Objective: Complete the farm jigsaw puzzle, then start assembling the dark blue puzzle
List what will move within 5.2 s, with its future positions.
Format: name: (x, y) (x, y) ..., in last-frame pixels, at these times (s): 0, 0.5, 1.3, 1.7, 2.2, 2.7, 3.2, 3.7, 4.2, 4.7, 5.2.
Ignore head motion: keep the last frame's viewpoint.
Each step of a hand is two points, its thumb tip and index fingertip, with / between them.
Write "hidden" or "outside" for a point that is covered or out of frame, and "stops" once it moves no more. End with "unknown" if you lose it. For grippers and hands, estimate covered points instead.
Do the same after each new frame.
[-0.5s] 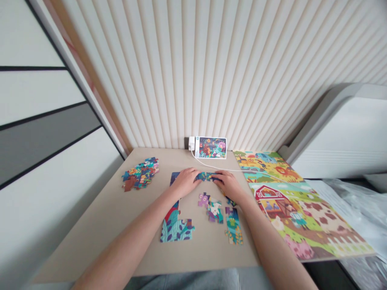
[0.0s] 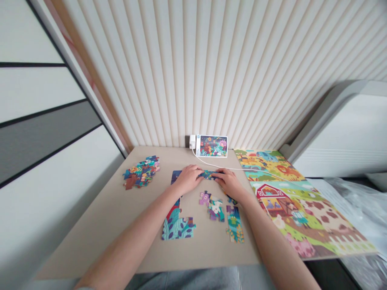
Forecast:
dark blue puzzle piece with small colorful figures: hidden hidden (232, 195) (232, 195) (232, 195) (226, 194) (219, 178) (220, 172) (226, 168) (230, 167) (218, 204)
left hand: (203, 177)/(205, 174) (203, 178)/(205, 177) (174, 183)/(178, 178) (174, 187)/(178, 180) stops
right hand: (217, 179)/(211, 175) (217, 179)/(211, 174) (239, 181)/(239, 184) (239, 199)/(240, 192) (235, 202)/(236, 192) (229, 191)/(232, 191) (219, 181)/(217, 174) (223, 175)/(225, 174) (230, 171)/(232, 170) (234, 169)/(235, 169) (222, 201)/(220, 200)

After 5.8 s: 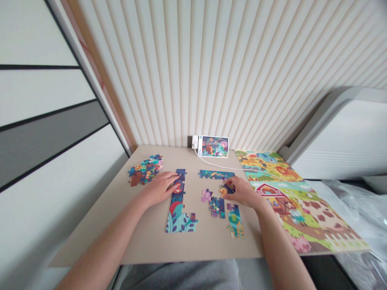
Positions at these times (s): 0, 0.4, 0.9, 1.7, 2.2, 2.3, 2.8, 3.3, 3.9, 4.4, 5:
blue puzzle piece with orange fish: (224, 190) (221, 191) (212, 181) (194, 175) stops
left hand: (178, 185)/(181, 177) (178, 185)/(181, 177) (175, 185)/(178, 178) (189, 187)/(195, 180) (192, 187)/(196, 179) (192, 187)/(196, 179) (192, 188)/(196, 178) (191, 188)/(196, 179) (205, 190)/(209, 180) (208, 191)/(211, 180) (208, 192)/(211, 181)
right hand: (225, 196)/(226, 186) (225, 196)/(219, 183) (216, 185)/(212, 172) (211, 178)/(206, 174) (212, 177)/(206, 172) (213, 177)/(206, 171) (209, 178)/(205, 171) (213, 178)/(207, 174) stops

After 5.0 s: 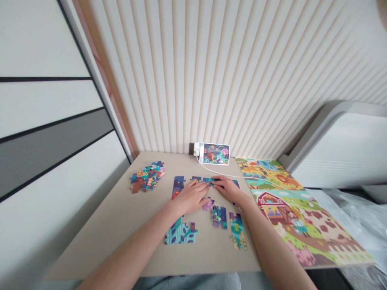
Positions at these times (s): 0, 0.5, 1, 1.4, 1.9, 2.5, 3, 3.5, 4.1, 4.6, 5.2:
purple and pink puzzle piece: hidden hidden hidden hidden hidden (235, 199) (235, 199) (235, 199) (235, 199) (235, 199) (245, 205)
left hand: (210, 200)/(212, 188) (192, 186)/(194, 185) (193, 191)/(197, 188) (196, 193)/(199, 191) (196, 193)/(200, 190) (195, 193)/(201, 189) (196, 193)/(201, 190) (179, 229)/(189, 220) (174, 240)/(182, 223) stops
right hand: (214, 186)/(209, 184) (211, 186)/(207, 179) (212, 186)/(206, 182) (213, 186)/(207, 184) (211, 187)/(204, 180) (218, 180)/(212, 173) (244, 225)/(234, 214) (258, 245)/(244, 235) (257, 213)/(248, 207) (240, 206)/(232, 198) (250, 209)/(243, 197)

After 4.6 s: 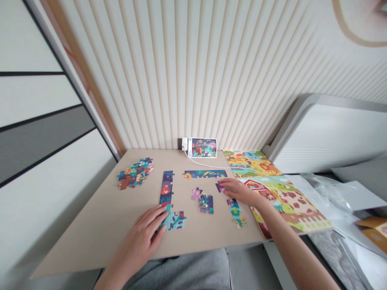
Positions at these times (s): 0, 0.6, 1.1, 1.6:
purple and pink puzzle piece: (221, 187) (229, 191) (229, 194) (223, 190)
right hand: (225, 193)/(219, 187) (234, 195)/(228, 185) (234, 196)/(228, 189) (227, 193)/(221, 185)

